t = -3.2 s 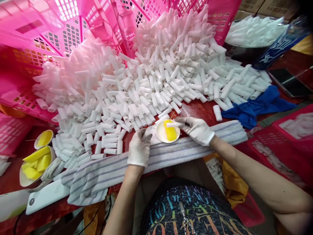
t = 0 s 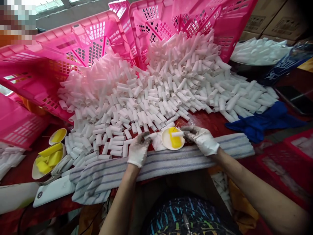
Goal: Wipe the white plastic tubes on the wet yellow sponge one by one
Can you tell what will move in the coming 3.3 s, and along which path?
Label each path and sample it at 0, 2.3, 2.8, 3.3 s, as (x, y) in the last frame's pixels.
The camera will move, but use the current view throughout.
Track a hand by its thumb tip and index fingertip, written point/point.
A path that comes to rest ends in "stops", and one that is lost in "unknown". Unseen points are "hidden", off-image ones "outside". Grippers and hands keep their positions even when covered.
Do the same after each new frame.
white plastic tube: (179, 134) (195, 163) hidden hidden
left hand: (150, 137)/(149, 133) (192, 151)/(195, 163) (138, 141)/(136, 136) (144, 139)/(140, 135)
right hand: (183, 133)/(181, 130) (195, 152)/(196, 162) (194, 119)/(192, 117) (194, 119)/(194, 115)

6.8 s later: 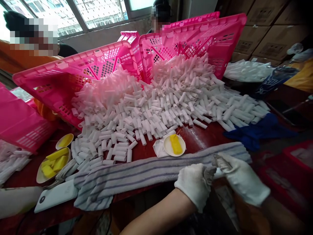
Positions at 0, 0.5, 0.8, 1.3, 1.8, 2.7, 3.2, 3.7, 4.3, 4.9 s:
white plastic tube: hidden hidden hidden (180, 141) (179, 146) (186, 150) (185, 167) hidden hidden hidden
white plastic tube: hidden hidden hidden hidden (134, 144) (162, 153) hidden hidden hidden hidden
white plastic tube: hidden hidden hidden hidden hidden hidden hidden hidden (188, 140) (179, 144)
left hand: (205, 166)/(206, 171) (147, 139)/(143, 137) (142, 145)/(136, 137) (143, 147)/(139, 145) (139, 142)/(134, 139) (171, 153)/(164, 151) (178, 153)/(182, 166) (146, 150)/(144, 145) (158, 146)/(155, 144) (164, 149)/(160, 145)
right hand: (217, 158)/(215, 162) (195, 124)/(195, 121) (202, 121)/(202, 113) (182, 140)/(180, 138) (183, 148)/(181, 142) (189, 149)/(186, 146) (183, 161)/(187, 168) (208, 130)/(212, 133) (190, 138)/(184, 134) (183, 145)/(180, 142)

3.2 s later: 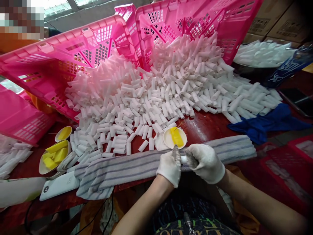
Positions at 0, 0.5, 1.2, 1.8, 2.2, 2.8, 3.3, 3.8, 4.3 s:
white plastic tube: hidden hidden (188, 132) (179, 136) (180, 139) (181, 146) (184, 156) (206, 162) hidden
white plastic tube: hidden hidden (155, 139) (159, 139) (158, 139) (156, 142) (176, 158) hidden hidden
left hand: (178, 146)/(182, 158) (144, 142)/(142, 137) (156, 138)/(153, 136) (163, 141)/(159, 137) (160, 141)/(158, 136) (161, 144)/(154, 141) (177, 143)/(180, 155) (198, 148)/(198, 162) (137, 148)/(140, 142)
right hand: (183, 153)/(187, 160) (210, 121)/(214, 125) (190, 130)/(185, 126) (183, 137)/(180, 134) (183, 141)/(180, 135) (185, 147)/(187, 145) (185, 147)/(188, 152) (210, 152)/(207, 161) unknown

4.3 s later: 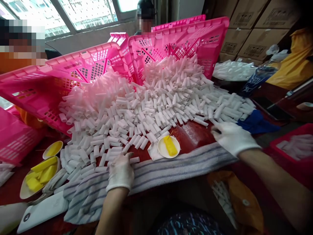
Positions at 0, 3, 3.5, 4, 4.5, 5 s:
left hand: (133, 160)/(136, 153) (200, 165)/(202, 172) (141, 139)/(141, 134) (144, 142)/(148, 136) (137, 143)/(137, 138) (144, 150)/(142, 143)

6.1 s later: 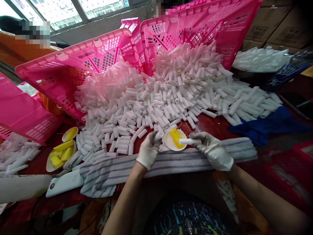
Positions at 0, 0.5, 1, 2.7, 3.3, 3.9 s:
white plastic tube: (158, 136) (172, 146) (177, 148) hidden hidden hidden
white plastic tube: hidden hidden hidden (191, 130) (179, 136) (179, 141)
white plastic tube: hidden hidden hidden (155, 145) (159, 139) (156, 140)
left hand: (160, 137)/(159, 132) (179, 148)/(172, 143) (180, 151)/(181, 145) (157, 145)/(155, 140) (159, 142)/(160, 136) (157, 142)/(156, 136)
right hand: (190, 141)/(189, 138) (195, 135)/(193, 136) (195, 139)/(192, 137) (198, 136)/(192, 127) (182, 137)/(181, 133) (184, 142)/(181, 137)

